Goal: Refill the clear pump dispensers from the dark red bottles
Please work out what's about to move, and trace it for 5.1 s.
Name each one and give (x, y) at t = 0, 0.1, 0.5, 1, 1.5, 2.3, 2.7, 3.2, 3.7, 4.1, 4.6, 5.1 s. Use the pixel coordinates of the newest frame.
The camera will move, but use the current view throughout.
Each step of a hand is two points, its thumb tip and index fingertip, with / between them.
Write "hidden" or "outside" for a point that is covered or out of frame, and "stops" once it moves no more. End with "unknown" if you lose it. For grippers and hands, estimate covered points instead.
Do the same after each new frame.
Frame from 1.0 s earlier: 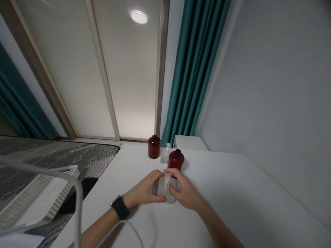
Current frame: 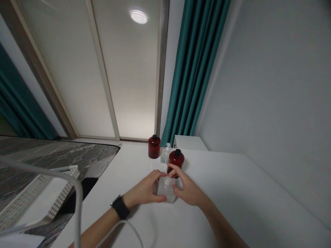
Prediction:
clear square dispenser bottle: (166, 189) (166, 189) (166, 190) (166, 190) (166, 190) (165, 190) (166, 189) (180, 187) (190, 181) (189, 178) (186, 175) (184, 174)
white pump head: (168, 180) (167, 180) (167, 179) (167, 180) (167, 180) (167, 181) (167, 181) (180, 178) (189, 172) (189, 169) (187, 168) hidden
dark red bottle: (176, 162) (176, 162) (176, 162) (176, 162) (176, 162) (176, 162) (176, 162) (176, 162) (177, 164) (171, 166) (155, 162) (142, 159)
left hand: (164, 201)/(167, 178) (164, 201)/(168, 178) (164, 201)/(168, 178) (165, 201)/(167, 178) (165, 201)/(168, 178) (165, 201)/(166, 180) (166, 198)/(165, 180) (162, 169)/(164, 160) (180, 167)/(178, 149) (172, 169)/(171, 151) (156, 164)/(155, 149) (145, 159)/(144, 146)
right hand: (174, 187)/(167, 165) (175, 188)/(167, 165) (176, 185)/(166, 168) (174, 185)/(166, 167) (170, 186)/(166, 167) (168, 186)/(161, 175) (167, 185)/(160, 176) (182, 181)/(175, 173) (191, 176)/(186, 171) (191, 171)/(185, 168) (189, 171)/(183, 167) (187, 166)/(181, 158)

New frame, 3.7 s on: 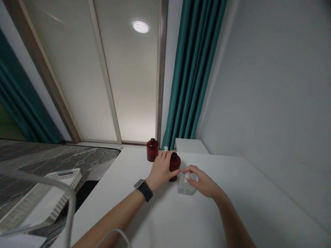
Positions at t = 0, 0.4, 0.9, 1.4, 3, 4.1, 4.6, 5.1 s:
clear square dispenser bottle: (186, 184) (185, 181) (183, 178) (181, 177) (181, 177) (181, 177) (181, 177) hidden
dark red bottle: (174, 167) (167, 169) (152, 165) (140, 162) (128, 154) (125, 150) stops
dark red bottle: (153, 150) (153, 150) (153, 150) (153, 150) (141, 153) (135, 150) stops
black bottle cap: (153, 140) (153, 140) (153, 140) (153, 140) (144, 145) (139, 141) (137, 142) hidden
left hand: (178, 170)/(175, 152) (169, 172)/(169, 154) (154, 167)/(153, 152) (144, 162)/(142, 150) (129, 164)/(127, 154) (127, 156)/(122, 147) (126, 142)/(126, 140) (125, 143)/(125, 140)
right hand: (188, 179)/(183, 174) (188, 175)/(183, 171) (186, 174)/(181, 170) (183, 169)/(177, 161) (140, 163)/(146, 149) (137, 145)/(139, 139) (136, 144)/(131, 139) (131, 138)/(123, 137)

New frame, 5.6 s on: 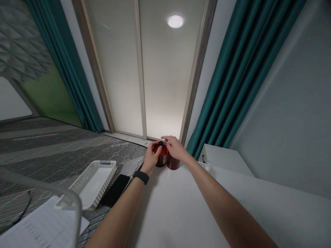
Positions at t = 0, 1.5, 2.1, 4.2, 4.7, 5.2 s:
left hand: (161, 146)/(160, 143) (160, 147)/(158, 146) (161, 148)/(158, 146) (160, 163)/(158, 152) (159, 162)/(158, 152) unknown
right hand: (168, 144)/(159, 139) (163, 143)/(158, 142) (163, 144)/(158, 142) (170, 162)/(181, 148) (170, 164)/(180, 148) (173, 163)/(182, 148)

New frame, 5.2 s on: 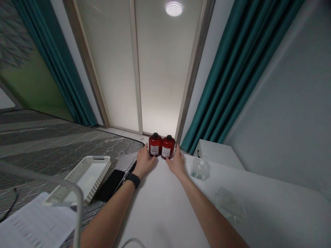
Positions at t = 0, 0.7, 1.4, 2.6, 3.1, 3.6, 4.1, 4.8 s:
clear square dispenser bottle: (231, 206) (228, 203) (226, 201) (266, 179) stops
white pump head: hidden hidden (231, 196) (272, 173) (272, 172) stops
clear pump dispenser: (200, 169) (200, 169) (201, 168) (246, 172) (246, 171) (245, 170) (245, 170) (247, 172)
right hand: (168, 159)/(177, 144) (219, 187)/(219, 165) (227, 216)/(232, 183) (268, 186)/(267, 171) (266, 186)/(269, 170) (265, 186)/(269, 169) (264, 186)/(269, 169) (280, 187)/(283, 178)

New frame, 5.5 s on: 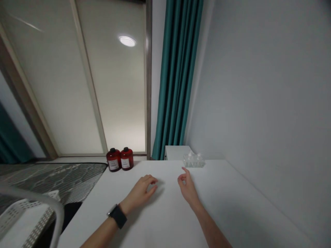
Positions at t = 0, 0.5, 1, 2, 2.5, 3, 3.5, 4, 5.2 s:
dark red bottle: (127, 159) (127, 159) (127, 159) (127, 159) (127, 159) (127, 159) (127, 159) (126, 160) (133, 185)
black bottle cap: (126, 149) (126, 149) (126, 149) (126, 149) (126, 149) (126, 149) (126, 149) hidden (133, 175)
left hand: (156, 185)/(158, 184) (146, 194)/(149, 197) (143, 195)/(146, 198) (144, 196)/(147, 199) (146, 202)/(150, 205) (130, 187)/(133, 190) (120, 180)/(123, 173) (120, 181)/(123, 173) (137, 193)/(130, 172)
right hand: (180, 177)/(182, 168) (165, 189)/(162, 182) (164, 191)/(160, 186) (164, 191)/(163, 194) (162, 194)/(160, 187) (155, 203)/(150, 201) (133, 173)/(128, 169) (123, 151)/(125, 149) (129, 175)/(129, 178)

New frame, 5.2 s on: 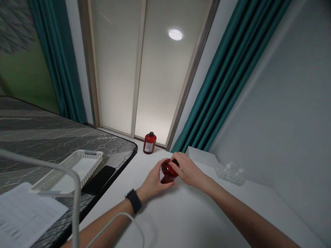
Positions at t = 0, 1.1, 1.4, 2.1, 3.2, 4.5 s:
clear pump dispenser: (224, 173) (224, 173) (224, 173) (224, 173) (225, 170) (210, 181)
dark red bottle: (168, 172) (187, 187) (190, 191) (181, 183) (177, 178) (174, 175)
black bottle cap: (175, 163) (202, 190) (207, 192) (204, 179) (194, 184) (194, 184)
left hand: (172, 181)/(168, 159) (186, 202)/(192, 177) (190, 205)/(196, 179) (184, 195)/(184, 171) (182, 184)/(179, 166) (178, 180)/(174, 160)
right hand: (171, 162)/(170, 165) (200, 188)/(199, 180) (206, 191)/(203, 182) (204, 182)/(200, 176) (221, 174)/(221, 166) (212, 185)/(208, 177)

